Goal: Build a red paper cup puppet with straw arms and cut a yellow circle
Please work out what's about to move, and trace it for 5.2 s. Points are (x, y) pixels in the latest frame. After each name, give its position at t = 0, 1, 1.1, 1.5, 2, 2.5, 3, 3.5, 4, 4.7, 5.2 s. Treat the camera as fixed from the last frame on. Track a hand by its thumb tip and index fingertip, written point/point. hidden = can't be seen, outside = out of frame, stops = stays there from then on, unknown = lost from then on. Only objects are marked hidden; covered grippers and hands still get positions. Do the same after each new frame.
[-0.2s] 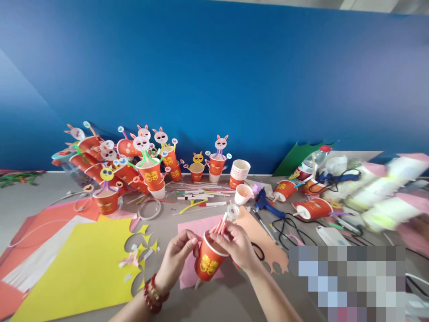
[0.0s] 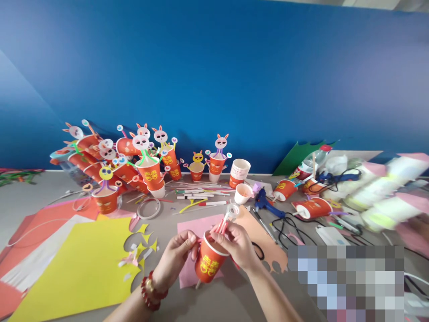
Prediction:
red paper cup with straw arms: (210, 259) (211, 264) (211, 261) (213, 261) (215, 276) (207, 286) (205, 281) (204, 278) (205, 282) (200, 276) (207, 291)
left hand: (197, 234)/(195, 247) (201, 241)/(199, 245) (199, 240)/(198, 241) (191, 230)/(193, 240) (206, 253)/(208, 239) (216, 253)/(218, 250) (209, 249)/(209, 248) (204, 247)/(205, 248) (212, 245)/(212, 245) (206, 277)/(205, 232) (215, 297)/(210, 235)
right hand: (213, 233)/(214, 237) (210, 237)/(210, 238) (212, 235)/(212, 237) (214, 234)/(217, 237) (221, 229)/(212, 225) (212, 238)/(201, 233) (225, 271)/(225, 274) (221, 268)/(228, 278) (217, 276)/(215, 251) (220, 263)/(219, 252) (208, 247)/(212, 252)

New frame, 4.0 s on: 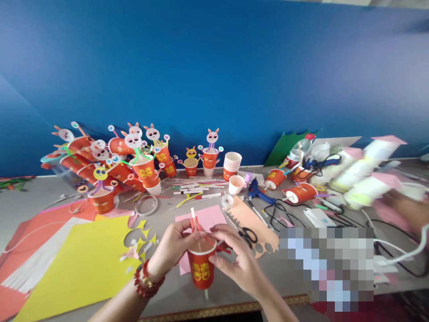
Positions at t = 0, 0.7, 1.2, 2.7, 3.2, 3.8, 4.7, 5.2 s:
red paper cup with straw arms: (202, 263) (198, 259) (204, 270) (202, 272) (197, 260) (197, 257) (196, 251) (202, 264)
left hand: (207, 230)/(208, 231) (203, 259)/(201, 221) (212, 274)/(206, 223) (184, 271)/(200, 235) (194, 258)/(198, 236) (193, 256)/(197, 232) (193, 270)/(188, 261) (202, 264)/(211, 263)
right hand: (213, 257)/(211, 236) (216, 246)/(215, 237) (203, 232)/(208, 237) (224, 248)/(219, 250) (217, 254)/(215, 240) (220, 256)/(215, 241) (220, 260)/(214, 259) (222, 270)/(212, 264)

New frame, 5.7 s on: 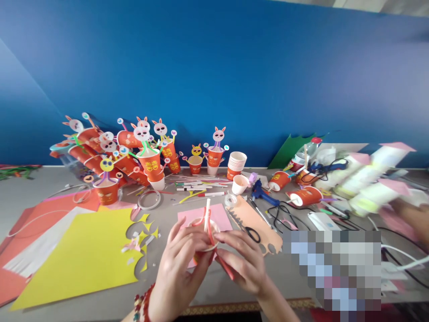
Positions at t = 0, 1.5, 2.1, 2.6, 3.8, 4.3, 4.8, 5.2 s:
red paper cup with straw arms: (205, 248) (208, 246) (209, 229) (205, 234) (213, 247) (209, 236) stops
left hand: (204, 247)/(212, 252) (210, 239)/(209, 226) (206, 240)/(210, 229) (207, 237)/(209, 233) (207, 246)/(217, 248) (209, 250)/(222, 256) (210, 240)/(216, 245) (213, 242)/(218, 249)
right hand: (226, 259)/(216, 252) (225, 257)/(215, 253) (223, 247)/(217, 244) (221, 249)/(216, 245) (226, 247)/(222, 248) (218, 251)/(218, 233) (213, 250)/(217, 226) (216, 252)/(221, 232)

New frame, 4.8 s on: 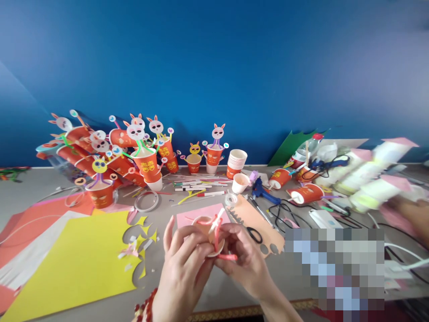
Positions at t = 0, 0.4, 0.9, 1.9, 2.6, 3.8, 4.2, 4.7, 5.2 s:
red paper cup with straw arms: (208, 240) (211, 241) (212, 245) (210, 237) (208, 216) (214, 233) (215, 235) (213, 223) (209, 218)
left hand: (212, 248)/(218, 254) (215, 251)/(221, 259) (225, 259)/(226, 263) (216, 247)/(221, 260) (214, 222)/(219, 229) (186, 215)/(197, 209) (197, 223)/(207, 213) (197, 222)/(203, 217) (201, 225)/(207, 221)
right hand: (216, 259)/(220, 232) (219, 261)/(224, 239) (222, 270)/(228, 234) (220, 260)/(224, 236) (219, 229)/(216, 223) (221, 238)/(216, 218) (224, 237)/(214, 220) (228, 231)/(229, 228) (216, 235)/(207, 228)

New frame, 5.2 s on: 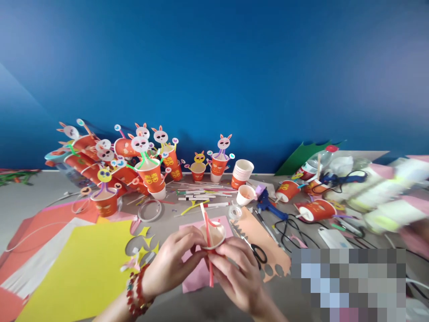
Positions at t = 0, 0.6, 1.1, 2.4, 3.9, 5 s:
red paper cup with straw arms: (212, 244) (213, 241) (210, 235) (213, 245) (213, 245) (210, 237)
left hand: (204, 250)/(210, 248) (205, 249)/(209, 250) (205, 244)/(210, 250) (209, 246)/(218, 247) (210, 248)/(214, 254) (209, 248)/(219, 257)
right hand: (220, 263)/(211, 255) (220, 260)/(211, 252) (220, 257)/(211, 249) (225, 257)/(217, 253) (228, 257)/(220, 257) (228, 253)/(222, 248)

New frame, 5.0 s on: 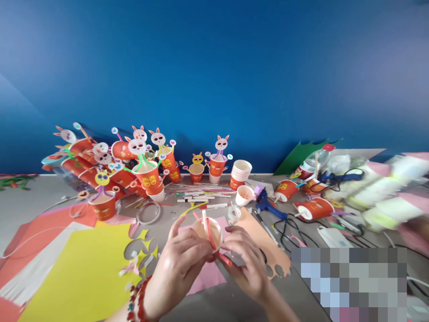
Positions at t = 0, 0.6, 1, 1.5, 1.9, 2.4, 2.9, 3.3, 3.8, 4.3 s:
red paper cup with straw arms: (208, 239) (209, 240) (211, 246) (210, 244) (210, 244) (211, 240) (210, 241) (210, 242) (211, 246) (215, 260)
left hand: (207, 251)/(217, 259) (204, 251)/(217, 261) (209, 256)/(218, 263) (215, 253)/(217, 256) (213, 250)/(217, 258) (212, 251)/(217, 256) (209, 255)/(216, 259) (209, 256)/(215, 261) (203, 250)/(200, 252) (203, 263)/(201, 259)
right hand: (226, 255)/(220, 249) (215, 263)/(214, 255) (216, 262)/(215, 255) (217, 257)/(221, 255) (216, 259)/(220, 254) (215, 257)/(220, 257) (213, 264)/(214, 258) (213, 263)/(214, 258) (239, 233)/(238, 224) (224, 240)/(216, 235)

